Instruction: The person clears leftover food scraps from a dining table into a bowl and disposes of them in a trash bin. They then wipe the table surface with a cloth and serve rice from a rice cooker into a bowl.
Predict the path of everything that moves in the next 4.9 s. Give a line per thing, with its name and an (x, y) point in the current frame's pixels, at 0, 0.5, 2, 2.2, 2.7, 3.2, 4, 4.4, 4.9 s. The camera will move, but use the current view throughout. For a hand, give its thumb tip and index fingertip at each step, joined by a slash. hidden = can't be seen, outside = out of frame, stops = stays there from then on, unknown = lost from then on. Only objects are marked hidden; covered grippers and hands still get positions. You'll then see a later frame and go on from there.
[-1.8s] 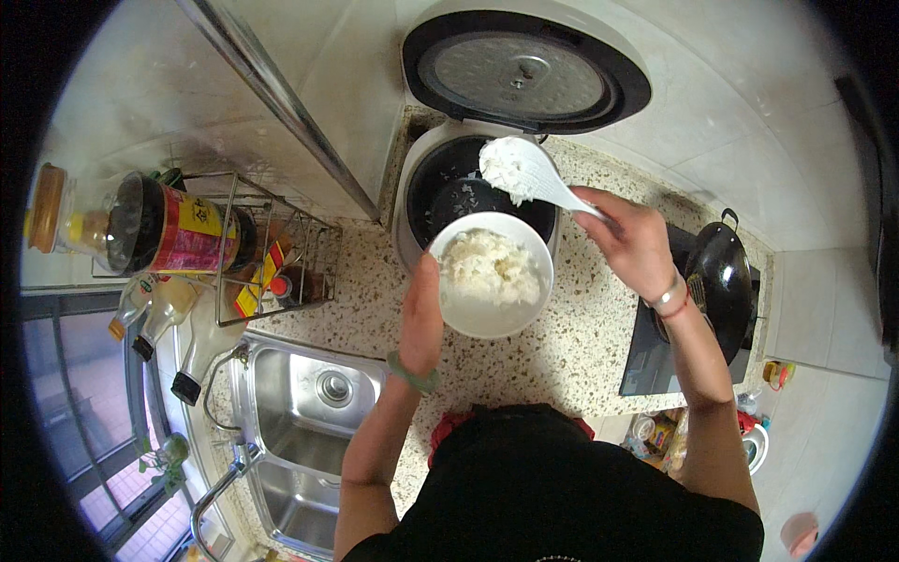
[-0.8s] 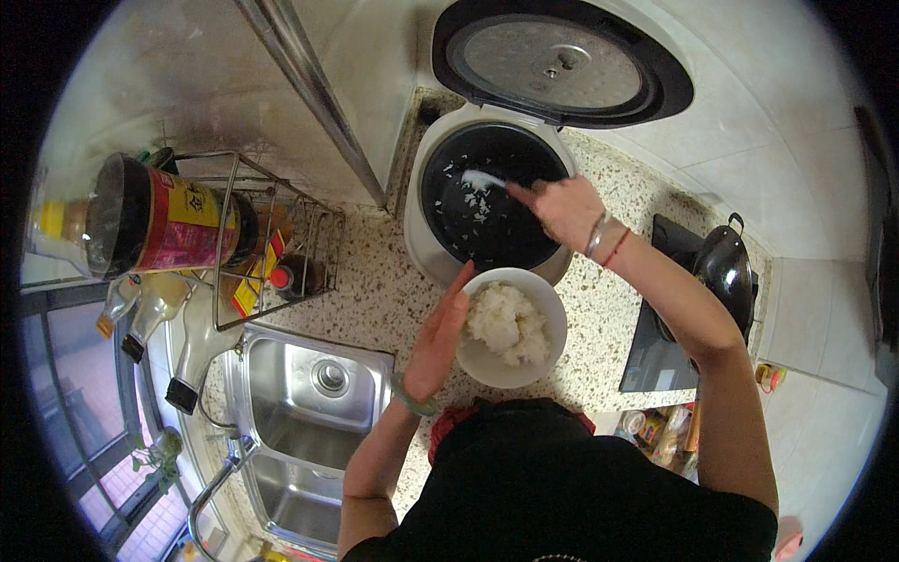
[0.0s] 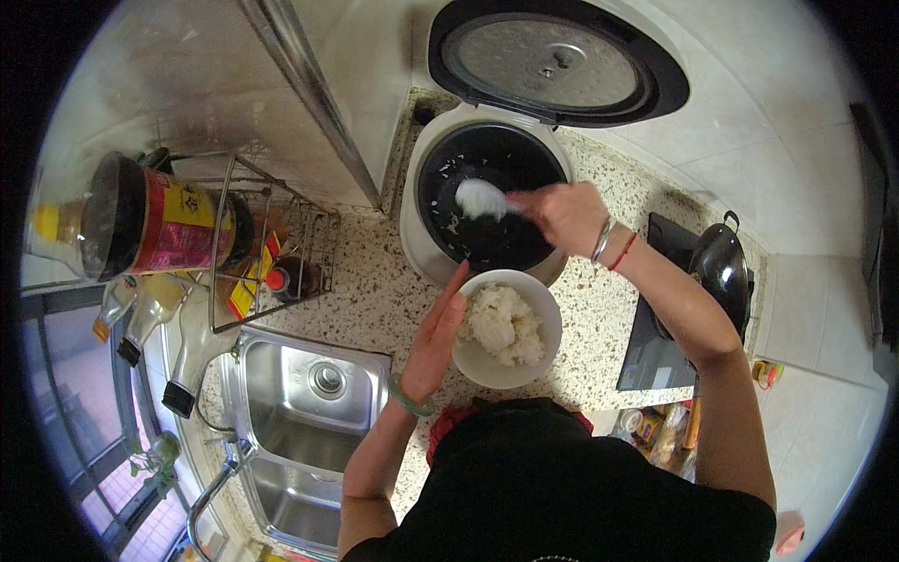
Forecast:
white bowl: (503, 329) (503, 330) (481, 270) (484, 271) (512, 349) (496, 339) (552, 297) (603, 298) (581, 277)
white rice paddle: (492, 201) (473, 221) (528, 258) (520, 253) (527, 197) (475, 190) (580, 267) (607, 286) (593, 266)
cooked white rice: (503, 325) (503, 326) (472, 270) (471, 269) (510, 341) (493, 332) (546, 294) (595, 296) (576, 280)
left hand: (460, 294)/(463, 268) (459, 297)/(461, 270) (402, 269)/(439, 238) (406, 273)/(439, 243) (454, 326)/(469, 304) (436, 320)/(454, 301) (489, 297)/(501, 267) (567, 290)/(572, 276) (559, 272)/(545, 264)
right hand: (539, 217)/(514, 203) (502, 224)/(494, 219) (576, 304)/(576, 277) (570, 306)/(569, 278) (557, 210)/(554, 204) (497, 198)/(497, 198) (629, 306)/(626, 282) (628, 316)/(637, 277) (615, 285)/(614, 258)

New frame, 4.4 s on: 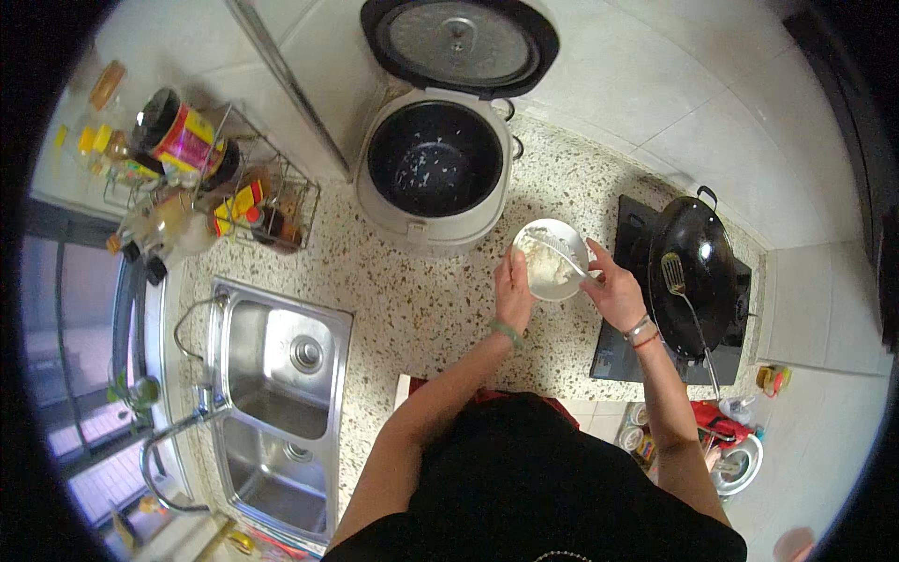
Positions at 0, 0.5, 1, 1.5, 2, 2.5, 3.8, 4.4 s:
round metal sink stopper: hidden (151, 258) (151, 258) (151, 258) (151, 258) (176, 217) (310, 442) (310, 441)
cooked white rice: (545, 261) (540, 260) (524, 273) (524, 273) hidden hidden hidden hidden
left hand: (514, 253)/(524, 246) (518, 249)/(509, 246) (461, 293)/(462, 277) (272, 411)/(281, 396) (223, 408)/(230, 385) (199, 366)/(206, 343) (330, 450)/(332, 448) (318, 439)/(315, 435)
right hand: (584, 284)/(589, 242) (583, 267)/(581, 240) (551, 244)/(555, 223) (278, 402)/(276, 396) (154, 324)/(155, 317) (173, 220)/(172, 214) (312, 442)/(309, 439) (310, 444)/(306, 443)

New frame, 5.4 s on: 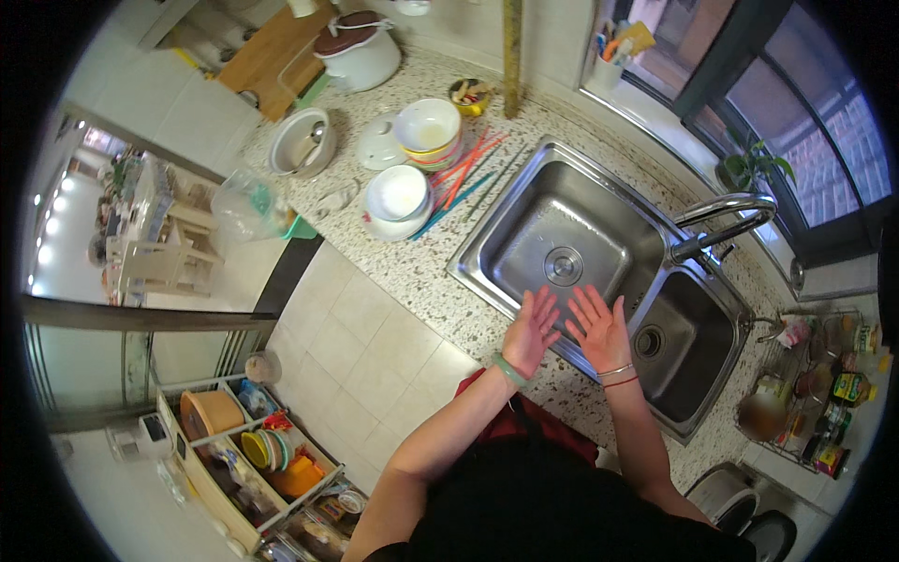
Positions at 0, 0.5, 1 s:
left hand: (527, 291)/(547, 288) (385, 299)/(413, 281) (231, 324)/(245, 299)
right hand: (623, 295)/(585, 285) (480, 259)/(444, 260) (277, 258)/(265, 271)

